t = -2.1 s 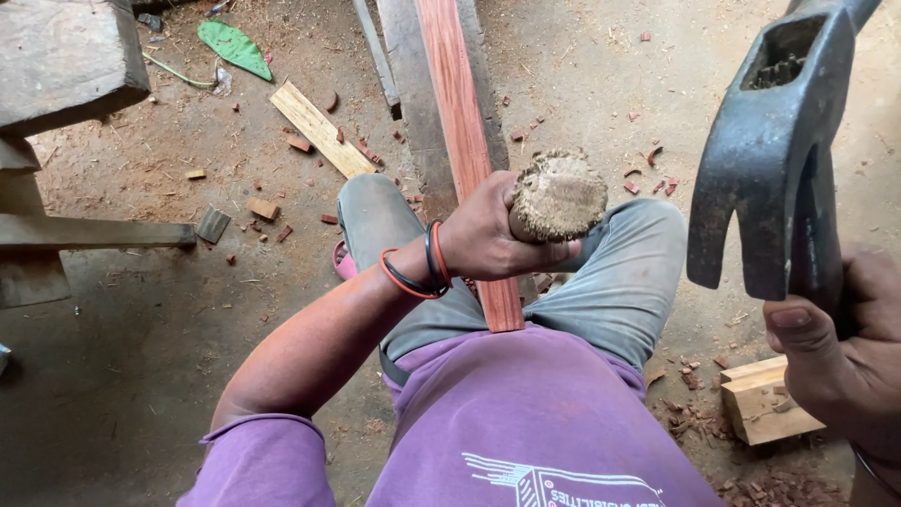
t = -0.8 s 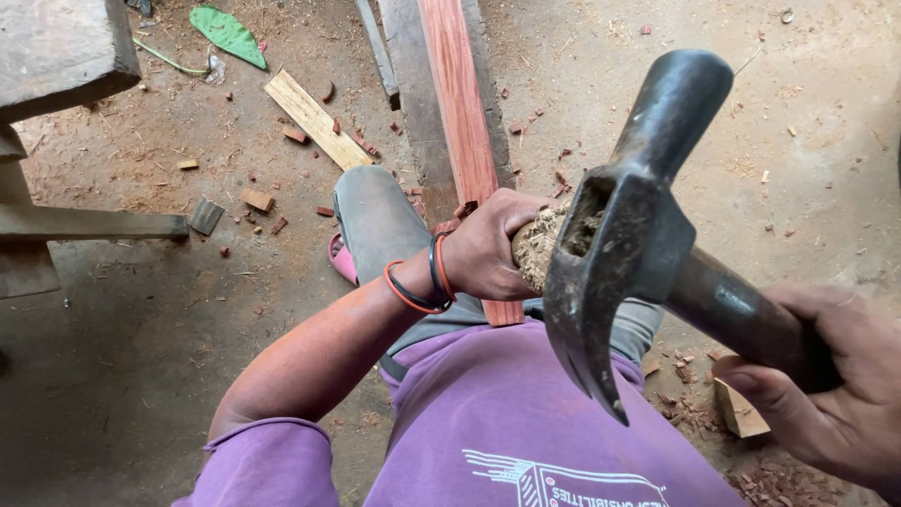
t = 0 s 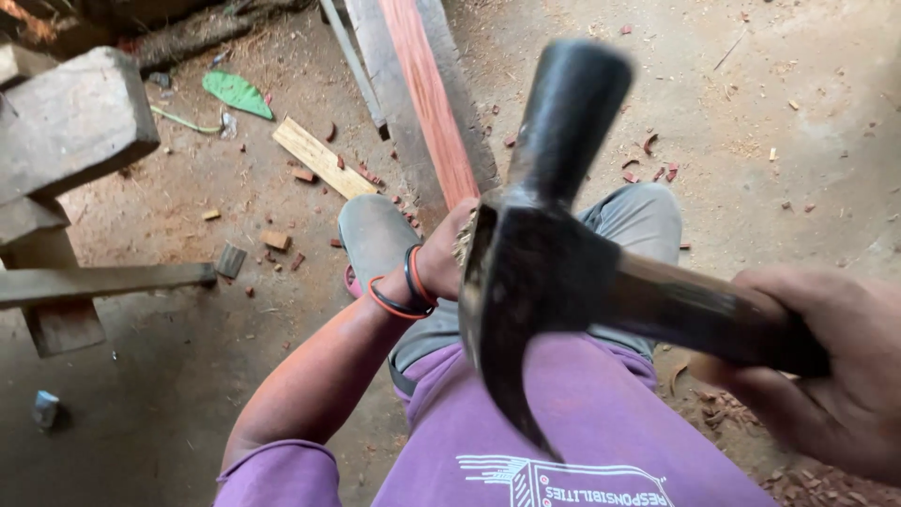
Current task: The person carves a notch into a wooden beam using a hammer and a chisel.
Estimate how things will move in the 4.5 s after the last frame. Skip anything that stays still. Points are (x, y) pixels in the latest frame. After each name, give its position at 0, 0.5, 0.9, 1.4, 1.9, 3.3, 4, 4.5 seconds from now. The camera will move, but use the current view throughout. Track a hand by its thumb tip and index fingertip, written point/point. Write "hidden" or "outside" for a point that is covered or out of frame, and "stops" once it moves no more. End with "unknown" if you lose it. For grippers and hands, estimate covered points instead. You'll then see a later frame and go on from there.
claw hammer with wooden handle: (619, 289) (572, 271) (549, 276) (558, 267) (565, 258) (566, 264) (556, 292) (675, 219)
chisel with frayed wooden handle: (466, 242) (451, 244) (440, 244) (454, 243) hidden hidden hidden (494, 197)
left hand: (524, 284)/(542, 240) (511, 275)/(520, 232) (508, 280)/(515, 244) (520, 279)/(528, 244) (523, 282)/(533, 240) (526, 275)/(533, 248) (507, 279)/(510, 253) (556, 227)/(549, 212)
right hand: (697, 367)/(721, 342) (670, 354)/(694, 301) (650, 356)/(675, 298) (643, 347)/(674, 290) (645, 345)/(673, 285) (647, 347)/(669, 289) (620, 357)/(655, 311) (703, 332)/(738, 283)

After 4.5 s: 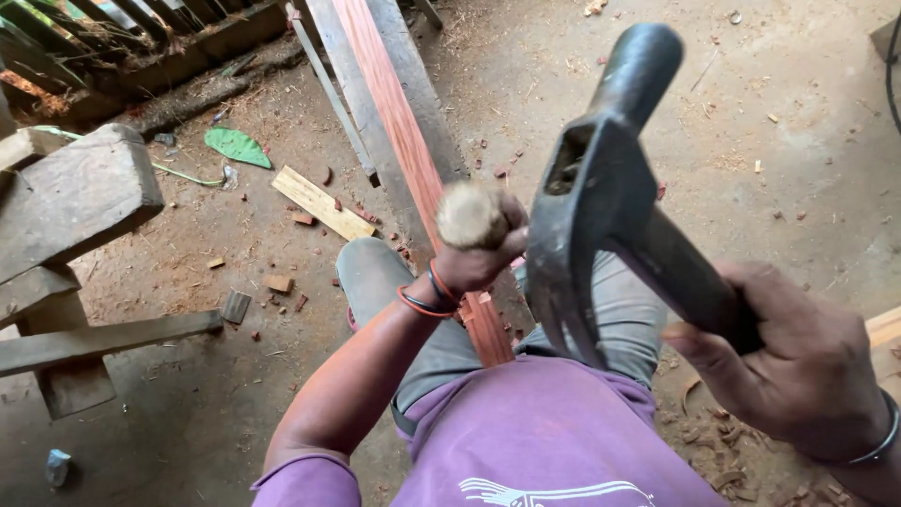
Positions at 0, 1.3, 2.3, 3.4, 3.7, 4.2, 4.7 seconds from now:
claw hammer with wooden handle: (633, 232) (626, 232) (613, 269) (533, 269) (616, 262) (654, 252) (650, 268)
chisel with frayed wooden handle: (472, 223) (494, 242) (472, 241) (446, 244) (468, 242) (475, 243) (477, 246)
left hand: (533, 246)/(524, 232) (524, 276)/(537, 238) (509, 276)/(525, 241) (504, 279)/(514, 244) (508, 283)/(523, 250) (506, 281)/(511, 250) (505, 284)/(510, 261)
right hand: (669, 336)/(698, 287) (671, 326)/(697, 281) (671, 353)/(683, 290) (614, 345)/(631, 296) (650, 346)/(666, 277) (661, 334)/(677, 275) (648, 340)/(666, 288)

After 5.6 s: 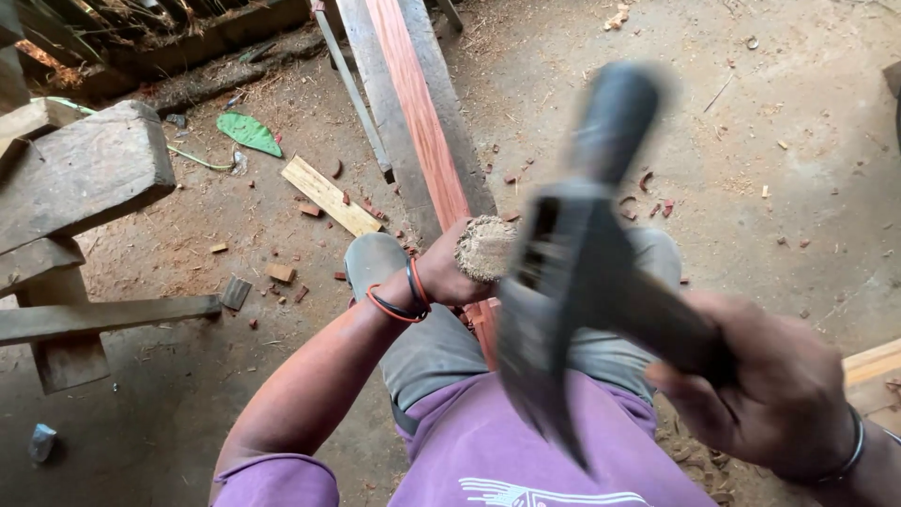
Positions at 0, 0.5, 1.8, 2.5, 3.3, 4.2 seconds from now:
claw hammer with wooden handle: (605, 282) (622, 290) (543, 282) (551, 304) (529, 294) (565, 280)
left hand: (510, 288)/(525, 260) (513, 289)/(520, 265) (507, 308)/(509, 282) (511, 293)/(517, 272) (505, 290)/(506, 279) (533, 297)/(550, 273)
right hand: (643, 364)/(664, 310) (648, 367)/(669, 311) (593, 356)/(619, 322) (607, 379)/(634, 336) (583, 361)/(609, 334) (607, 359)/(622, 340)

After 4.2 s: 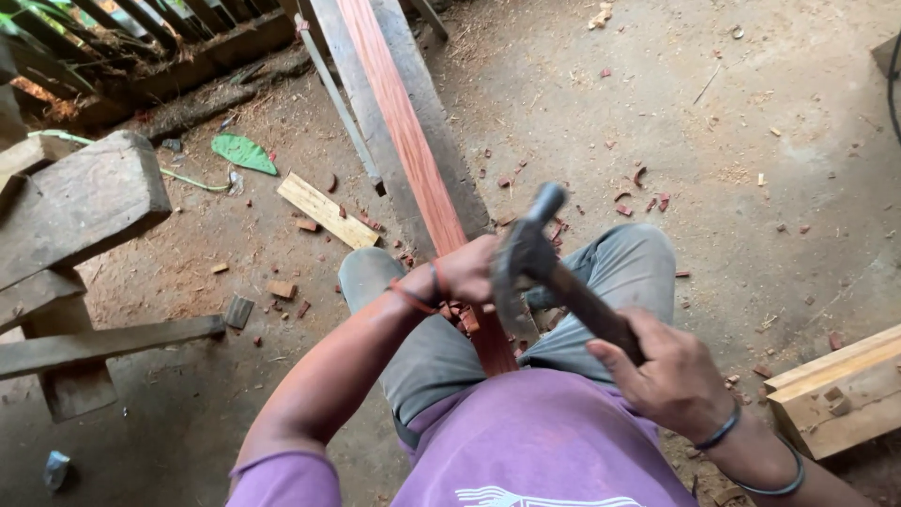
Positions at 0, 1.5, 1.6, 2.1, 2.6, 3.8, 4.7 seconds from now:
claw hammer with wooden handle: (552, 275) (650, 225) (644, 225) (572, 292) (555, 306) (568, 313) (559, 311)
chisel with frayed wooden handle: hidden (504, 275) (506, 274) (470, 272) (454, 279) (461, 276) (465, 273)
left hand: (523, 293)/(538, 268) (527, 310)/(541, 277) (526, 312)/(543, 278) (520, 315)/(527, 282) (507, 322)/(519, 287) (506, 322)/(524, 278) (507, 318)/(527, 267)
right hand: (599, 349)/(614, 329) (671, 320)/(686, 298) (669, 321)/(686, 295) (648, 371)/(666, 320) (649, 393)/(666, 330) (638, 391)/(652, 337) (630, 380)/(646, 328)

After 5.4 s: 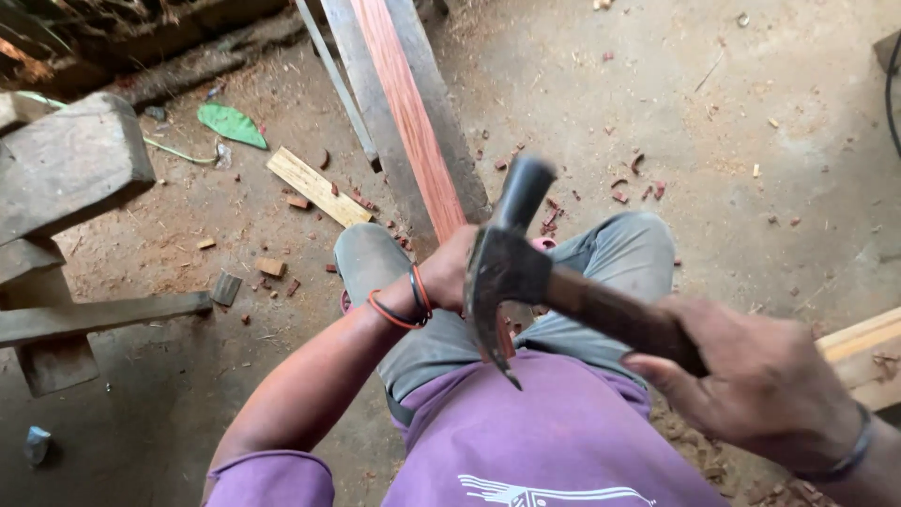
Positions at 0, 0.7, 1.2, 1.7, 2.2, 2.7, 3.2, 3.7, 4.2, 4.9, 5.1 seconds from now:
claw hammer with wooden handle: (560, 289) (633, 250) (626, 249) (621, 251) (603, 294) (590, 318) (557, 313) (557, 315) (550, 316) (539, 318) (554, 318)
chisel with frayed wooden handle: (487, 269) (500, 280) (497, 275) (493, 276) (486, 278) (481, 277) (464, 284) hidden hidden hidden hidden
left hand: (514, 305)/(529, 266) (533, 320)/(551, 275) (533, 312)/(546, 274) (532, 310)/(545, 277) (530, 318)/(540, 283) (525, 326)/(540, 278) (517, 320)/(529, 289) (518, 330)/(530, 292) (514, 312)/(510, 293) (519, 317)/(523, 288) (520, 293)/(535, 246)
right hand: (633, 373)/(658, 313) (679, 354)/(719, 296) (674, 356)/(709, 297) (667, 354)/(700, 289) (670, 383)/(697, 315) (684, 406)/(691, 339) (651, 396)/(676, 333) (644, 393)/(669, 342) (632, 386)/(655, 331) (628, 395)/(648, 349) (629, 398)/(662, 343)

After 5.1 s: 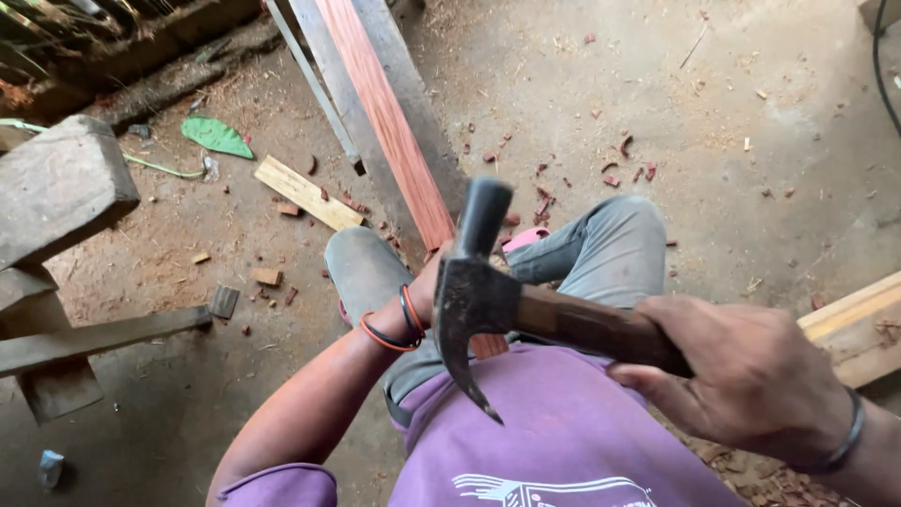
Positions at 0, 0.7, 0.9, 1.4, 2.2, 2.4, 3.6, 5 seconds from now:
claw hammer with wooden handle: (532, 310) (520, 307) (540, 283) (629, 298) (512, 331) (552, 331) (531, 306) (455, 344)
chisel with frayed wooden handle: hidden hidden (460, 284) (423, 258) (457, 288) (448, 293) (437, 287) (426, 290)
left hand: (504, 286)/(515, 237) (495, 305)/(492, 292) (500, 314)/(503, 286) (495, 282)/(464, 274) (505, 308)/(481, 304) (500, 307)/(480, 304) (493, 307)/(467, 297) (477, 304)/(457, 296)
right hand: (611, 383)/(641, 324) (585, 367)/(614, 324) (596, 355)/(619, 317) (630, 352)/(648, 351) (651, 324)/(656, 301) (643, 313)/(653, 305) (648, 302)/(657, 302) (607, 314)/(615, 308)

